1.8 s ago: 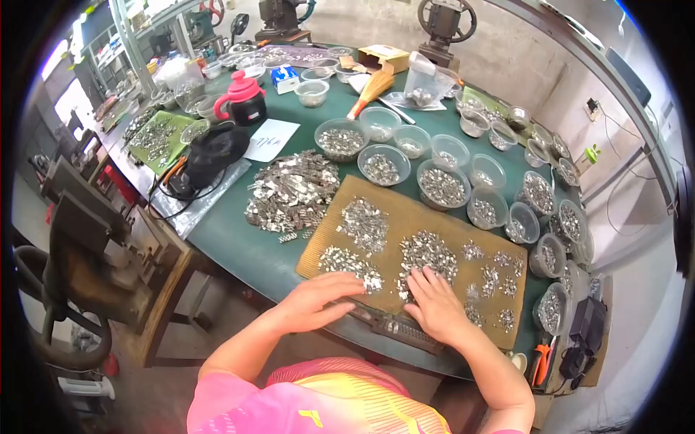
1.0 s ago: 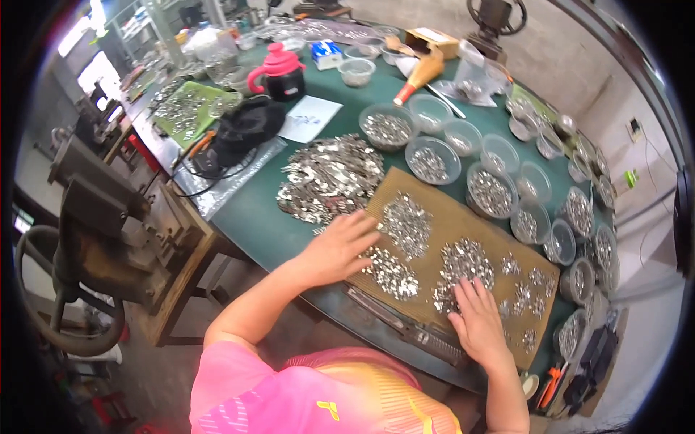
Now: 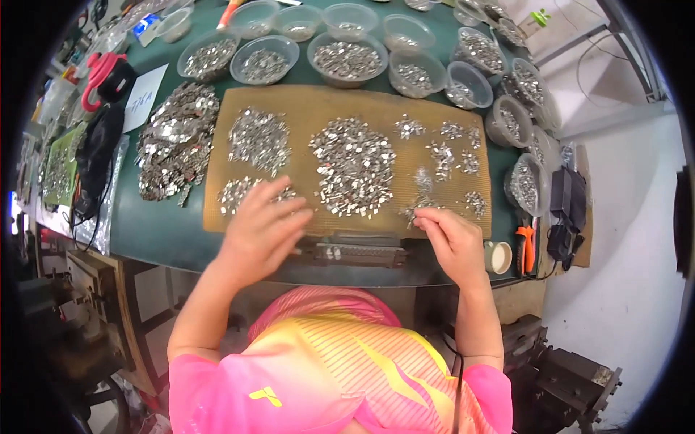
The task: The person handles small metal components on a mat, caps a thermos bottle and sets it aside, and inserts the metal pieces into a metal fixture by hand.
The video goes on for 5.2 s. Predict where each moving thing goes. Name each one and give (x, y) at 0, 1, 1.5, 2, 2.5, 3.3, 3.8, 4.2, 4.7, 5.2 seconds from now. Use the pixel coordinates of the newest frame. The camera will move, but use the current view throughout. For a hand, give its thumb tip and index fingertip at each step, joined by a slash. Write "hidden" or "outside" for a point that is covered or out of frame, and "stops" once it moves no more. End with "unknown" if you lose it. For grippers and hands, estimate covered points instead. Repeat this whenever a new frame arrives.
small silver metal piece: hidden (450, 179) (391, 262) (382, 262) hidden hidden hidden hidden hidden hidden
left hand: (288, 228)/(301, 211) (315, 250)/(326, 235) (316, 256)/(329, 242) (315, 263)/(326, 251) (341, 270)/(348, 243) (393, 241)/(409, 220) (467, 216)/(467, 211) stops
right hand: (422, 222)/(419, 212) (450, 185)/(451, 185) (397, 262)/(400, 258) (387, 268)/(389, 263) (417, 252)/(422, 245) (486, 242)/(488, 228) (487, 241)/(489, 236) (480, 230)/(480, 225) (477, 226)/(479, 223) (473, 225)/(478, 225)

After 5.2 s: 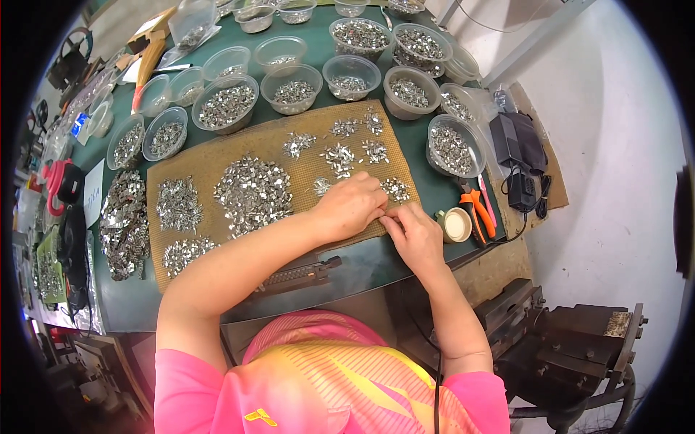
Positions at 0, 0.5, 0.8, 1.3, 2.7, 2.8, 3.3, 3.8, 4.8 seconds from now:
small silver metal piece: (382, 214) (388, 216) (357, 241) (299, 288) hidden hidden hidden hidden hidden
left hand: (380, 213)/(378, 208) (378, 217)/(381, 214) (368, 225)/(369, 218) (283, 291)/(277, 285) (290, 291)/(286, 281) (289, 290)/(287, 279) (243, 326)/(236, 320) (176, 397)/(172, 393) (172, 422)/(165, 418)
right hand: (384, 220)/(391, 217) (393, 222)/(394, 216) (380, 228)/(382, 225) (314, 286)/(315, 282) (386, 227)/(386, 220) (389, 223)/(388, 217) (397, 243)/(403, 239) (412, 291)/(416, 278) (379, 311)/(379, 295)

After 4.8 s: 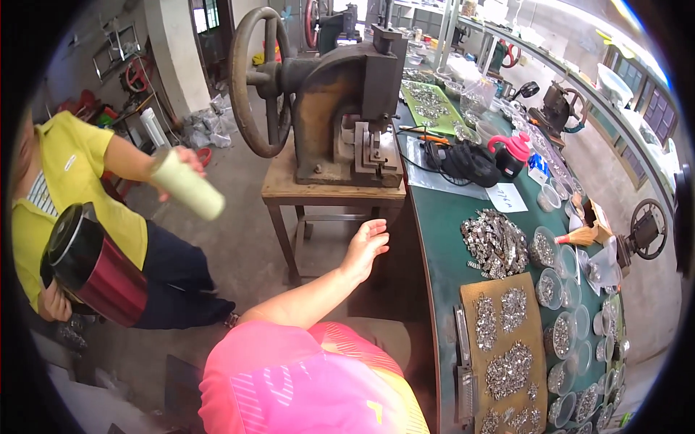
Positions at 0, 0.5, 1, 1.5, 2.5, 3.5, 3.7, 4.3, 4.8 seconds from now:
left hand: (385, 236)/(383, 224) (370, 330)/(374, 314) (413, 227)/(386, 178) (424, 306)/(423, 293) (439, 346)/(448, 340) (437, 428)/(433, 421) (439, 428)/(436, 420) (487, 418)/(484, 418) (527, 350)/(538, 344)
right hand: outside (486, 409)/(487, 407) (499, 404)/(499, 398) (512, 409)/(512, 405) (515, 427)/(517, 428) (495, 385)/(501, 385) (497, 386)/(503, 386) (521, 425)/(522, 426) (528, 421)/(530, 420)

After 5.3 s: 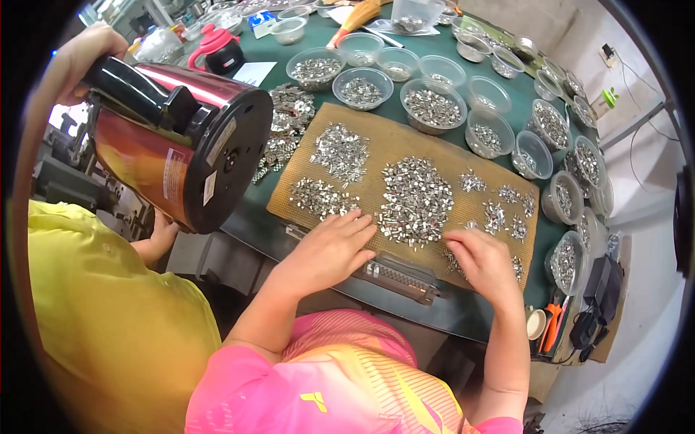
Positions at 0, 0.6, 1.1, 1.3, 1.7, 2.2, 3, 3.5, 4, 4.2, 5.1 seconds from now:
left hand: (365, 251)/(368, 223) (352, 225)/(354, 217) (353, 220)/(356, 215) (358, 225)/(357, 219) (354, 223)/(355, 217) (360, 229)/(359, 222) (362, 230)/(361, 226) (357, 220)/(356, 219) (357, 225)/(358, 220) (363, 227)/(362, 223) (375, 235)/(374, 232)
right hand: (453, 245)/(452, 237) (374, 232)/(375, 229) (375, 234)/(376, 230) (377, 237)/(377, 231) (381, 238)/(378, 229) (379, 239)/(382, 232) (419, 282)/(424, 278) (413, 280)/(417, 277) (413, 288)/(414, 283) (415, 290)/(415, 284) (417, 276)/(423, 274)

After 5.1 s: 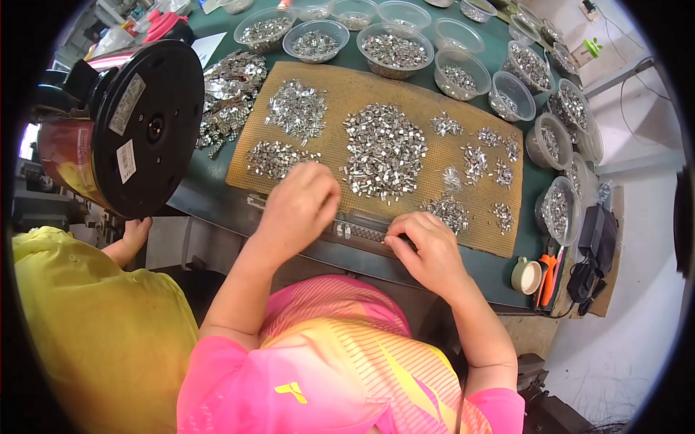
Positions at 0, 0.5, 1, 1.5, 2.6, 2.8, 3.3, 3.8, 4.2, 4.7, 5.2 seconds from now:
pale green thermos bottle: hidden hidden hidden (81, 179) (142, 132) (148, 124) (242, 94) (532, 213) (571, 272) (579, 322) (592, 344)
pale green thermos lid: (527, 276) (527, 276) (527, 276) (527, 276) (527, 276) (527, 276) (532, 258) (542, 278) (555, 275) (557, 278) (573, 284)
left hand: (333, 197)/(331, 193) (374, 246)/(375, 239) (371, 238)/(374, 231) (241, 192)/(237, 186) (154, 118)/(140, 123) (159, 118)/(145, 115) (244, 115)/(227, 89) (447, 246)/(440, 141) (481, 287)/(500, 193) (496, 324)/(530, 238) (516, 345)/(547, 264)
right hand: (389, 240)/(396, 237) (392, 237)/(398, 231) (391, 230)/(396, 227) (389, 261)/(389, 256) (522, 213)/(522, 199) (565, 246)/(571, 235) (534, 270)/(567, 251) (540, 301)/(583, 273) (552, 315)/(617, 263) (569, 354)/(636, 267) (586, 365)/(639, 277)

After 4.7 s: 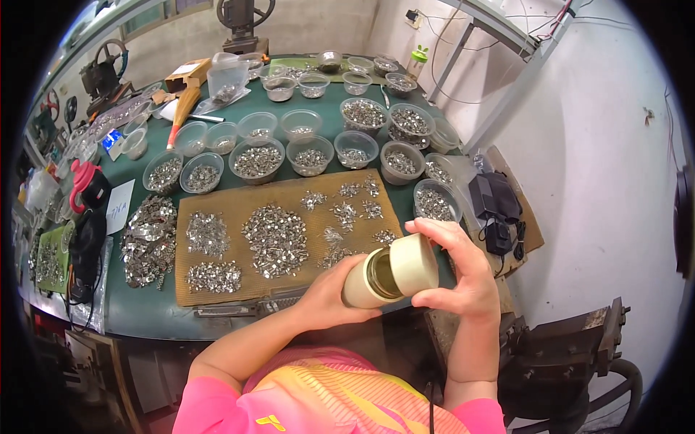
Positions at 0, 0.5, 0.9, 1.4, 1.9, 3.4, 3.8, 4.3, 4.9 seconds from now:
pale green thermos bottle: (371, 281) (395, 286) (397, 300) (407, 293) (411, 252) (477, 145) (485, 137) (464, 158) (415, 167)
pale green thermos lid: (414, 265) (428, 260) (437, 267) (443, 256) (434, 226) (498, 121) (499, 121) (479, 142) (430, 150)
left hand: (377, 317)/(369, 254) (395, 321)/(396, 262) (387, 333)/(416, 287) (401, 323)/(422, 268) (409, 292)/(406, 233) (389, 233)/(392, 180) (282, 237)/(288, 220) (237, 263)/(239, 249) (247, 296)/(248, 283)
right hand: (407, 302)/(416, 223) (425, 301)/(415, 228) (447, 308)/(418, 235) (443, 294)/(426, 224) (528, 213)/(499, 182) (471, 150)/(481, 134) (476, 133)/(492, 133) (463, 149)/(483, 149) (408, 205)/(406, 206)

